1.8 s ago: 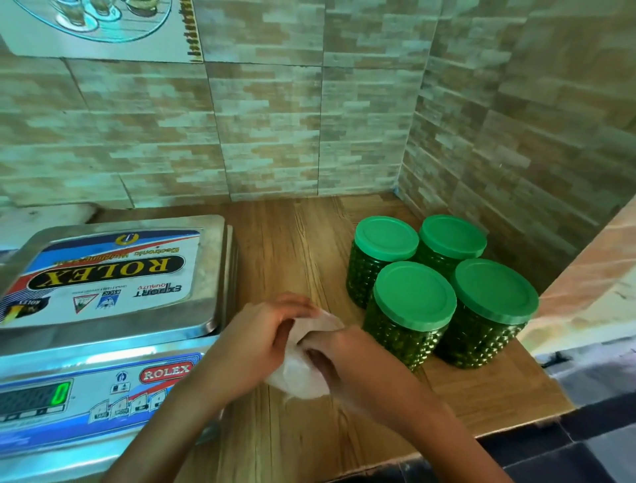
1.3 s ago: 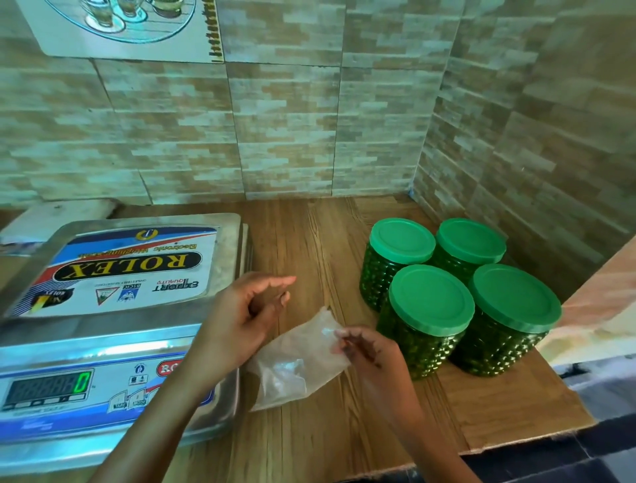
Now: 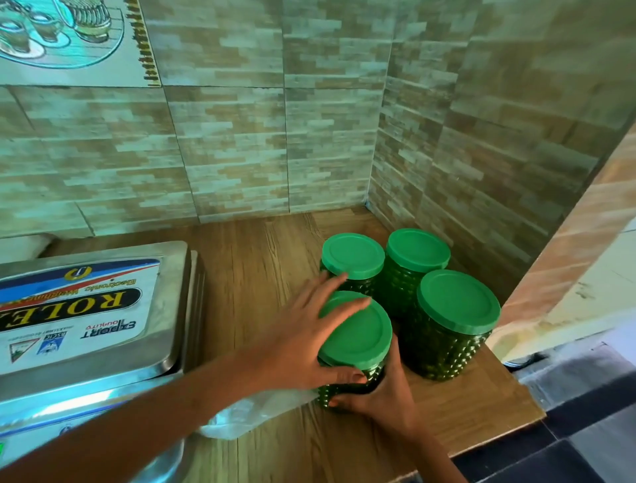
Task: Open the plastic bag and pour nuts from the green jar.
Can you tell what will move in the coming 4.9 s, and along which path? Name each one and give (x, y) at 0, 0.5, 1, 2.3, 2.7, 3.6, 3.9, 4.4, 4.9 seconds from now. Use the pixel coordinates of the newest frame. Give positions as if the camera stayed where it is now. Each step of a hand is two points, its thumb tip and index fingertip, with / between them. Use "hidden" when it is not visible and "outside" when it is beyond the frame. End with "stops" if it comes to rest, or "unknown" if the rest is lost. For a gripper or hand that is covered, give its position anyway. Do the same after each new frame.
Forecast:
green studded jar of almonds: (350, 373) (355, 374) (354, 363) (350, 372) (351, 370) (346, 350) (346, 347) (346, 349) (374, 371)
round green jar lid: (354, 330) (361, 327) (359, 325) (356, 332) (358, 331) (273, 282) (274, 296) (266, 295) (266, 295)
left hand: (367, 378)/(373, 295) (375, 365)/(398, 314) (391, 353)/(382, 313) (343, 390)/(399, 303) (328, 384)/(403, 302) (305, 291)/(262, 260) (306, 303)/(262, 275) (290, 349)/(297, 341) (313, 359)/(285, 364)
right hand: (326, 407)/(366, 322) (332, 392)/(372, 319) (324, 388)/(371, 317) (322, 392)/(369, 321) (324, 391)/(369, 320) (322, 393)/(369, 317) (321, 393)/(368, 314) (321, 407)/(375, 314) (366, 441)/(403, 320)

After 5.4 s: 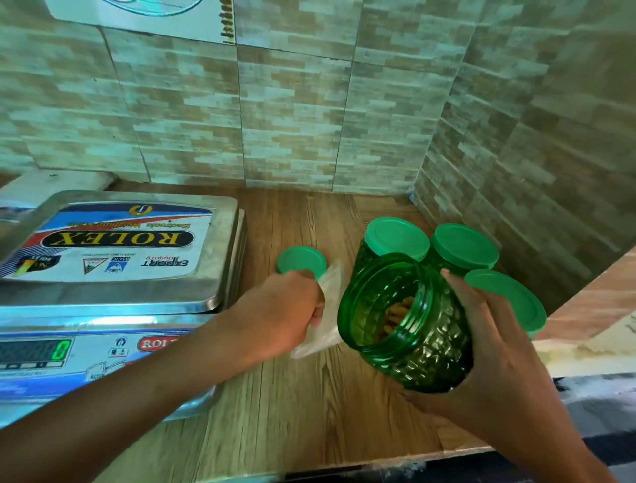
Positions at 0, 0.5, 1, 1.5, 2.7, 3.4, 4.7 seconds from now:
clear zip bag for almonds: (324, 314) (314, 305) (307, 307) (307, 333) (301, 314) (290, 320) (292, 340)
green studded jar of almonds: (407, 326) (389, 313) (372, 301) (367, 315) (373, 297) (354, 308) (407, 324)
left hand: (309, 314)/(320, 317) (318, 327)/(302, 270) (312, 281)/(327, 248) (318, 305)/(332, 288) (306, 298)/(317, 280) (289, 303)/(299, 269) (281, 354)/(289, 339)

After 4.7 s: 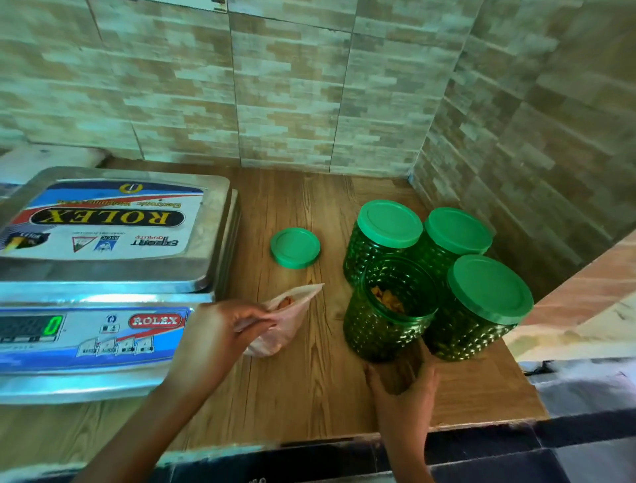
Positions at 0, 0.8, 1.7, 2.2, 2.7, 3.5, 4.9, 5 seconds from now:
clear zip bag for almonds: (281, 321) (275, 346) (268, 334) (269, 334) (269, 335) (270, 337) (264, 343) (264, 344)
left hand: (269, 334)/(277, 319) (247, 336)/(243, 294) (235, 308)/(231, 311) (231, 308)/(230, 308) (235, 308)/(237, 307) (249, 310)/(251, 309) (246, 315)/(249, 314) (241, 316)/(242, 315)
right hand: (365, 370)/(415, 335) (302, 317)/(296, 316) (306, 303)/(300, 295) (310, 301)/(301, 298) (302, 303)/(296, 302) (291, 308)/(291, 310) (276, 308)/(275, 311) (281, 308)/(279, 312)

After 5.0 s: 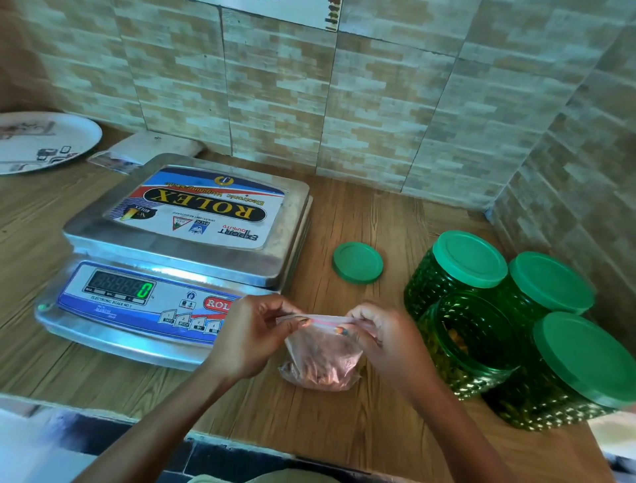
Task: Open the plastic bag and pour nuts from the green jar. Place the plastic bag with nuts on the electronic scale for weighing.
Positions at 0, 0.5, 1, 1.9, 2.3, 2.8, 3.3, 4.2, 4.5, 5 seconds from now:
clear zip bag for almonds: (322, 355) (319, 355) (322, 348) (331, 322) (242, 203) (213, 185) (213, 193) stops
left hand: (303, 321)/(307, 321) (279, 323)/(284, 321) (308, 383)/(283, 305) (308, 395)/(298, 330) (214, 235)/(196, 196) (185, 194)/(176, 166) (181, 189)/(186, 175) (41, 313)/(51, 297) (55, 316)/(64, 288) (66, 310)/(66, 281)
right hand: (344, 323)/(340, 326) (364, 333)/(363, 338) (310, 396)/(338, 331) (338, 383)/(334, 332) (222, 253)/(281, 179) (209, 206)/(217, 161) (209, 203)/(222, 173) (302, 341)/(312, 332) (296, 354)/(313, 339) (295, 354)/(311, 338)

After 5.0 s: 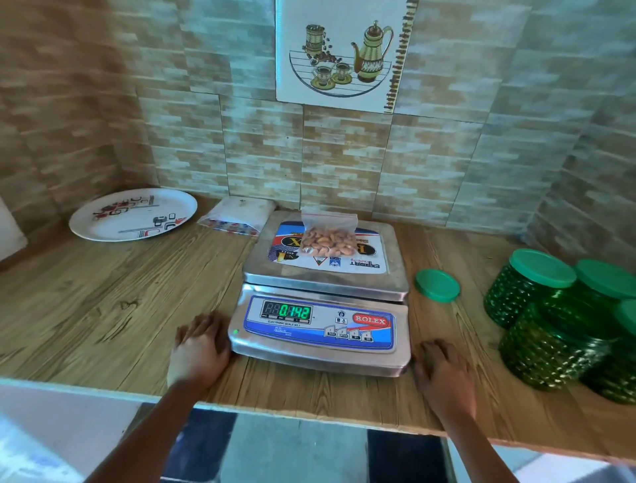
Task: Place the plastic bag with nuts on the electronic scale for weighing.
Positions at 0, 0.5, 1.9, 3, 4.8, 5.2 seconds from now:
clear zip bag for almonds: (329, 235) (329, 235) (329, 235) (330, 239) (169, 195) (144, 172)
left hand: (226, 339)/(218, 317) (227, 338)/(218, 317) (223, 339)/(218, 315) (304, 202)/(316, 214) (153, 214)/(155, 194) (132, 194)/(135, 178)
right hand: (416, 360)/(423, 347) (415, 358)/(424, 344) (418, 369)/(422, 354) (356, 241)/(365, 224) (178, 223)/(181, 205) (146, 204)/(145, 186)

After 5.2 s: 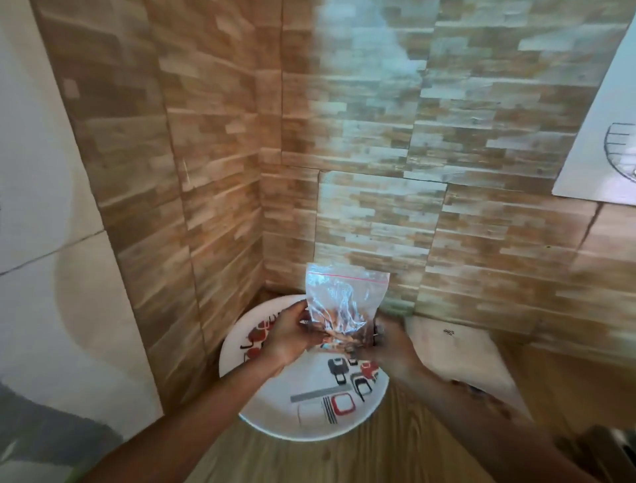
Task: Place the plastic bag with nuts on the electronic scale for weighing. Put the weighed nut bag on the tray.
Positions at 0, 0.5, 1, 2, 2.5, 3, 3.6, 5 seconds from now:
clear zip bag for almonds: (344, 307) (327, 282) (319, 287) (314, 288) stops
left hand: (327, 344)/(326, 313) (307, 301)/(303, 277) (303, 302)/(292, 282) (406, 393)/(420, 382) (446, 391)/(443, 394) (438, 375)/(436, 368) (455, 375)/(462, 365) unknown
right hand: (347, 362)/(355, 337) (317, 313)/(327, 310) (322, 312)/(329, 302) (453, 401)/(454, 394) (469, 420)/(460, 401) (467, 418)/(458, 402) (473, 420)/(483, 397) unknown

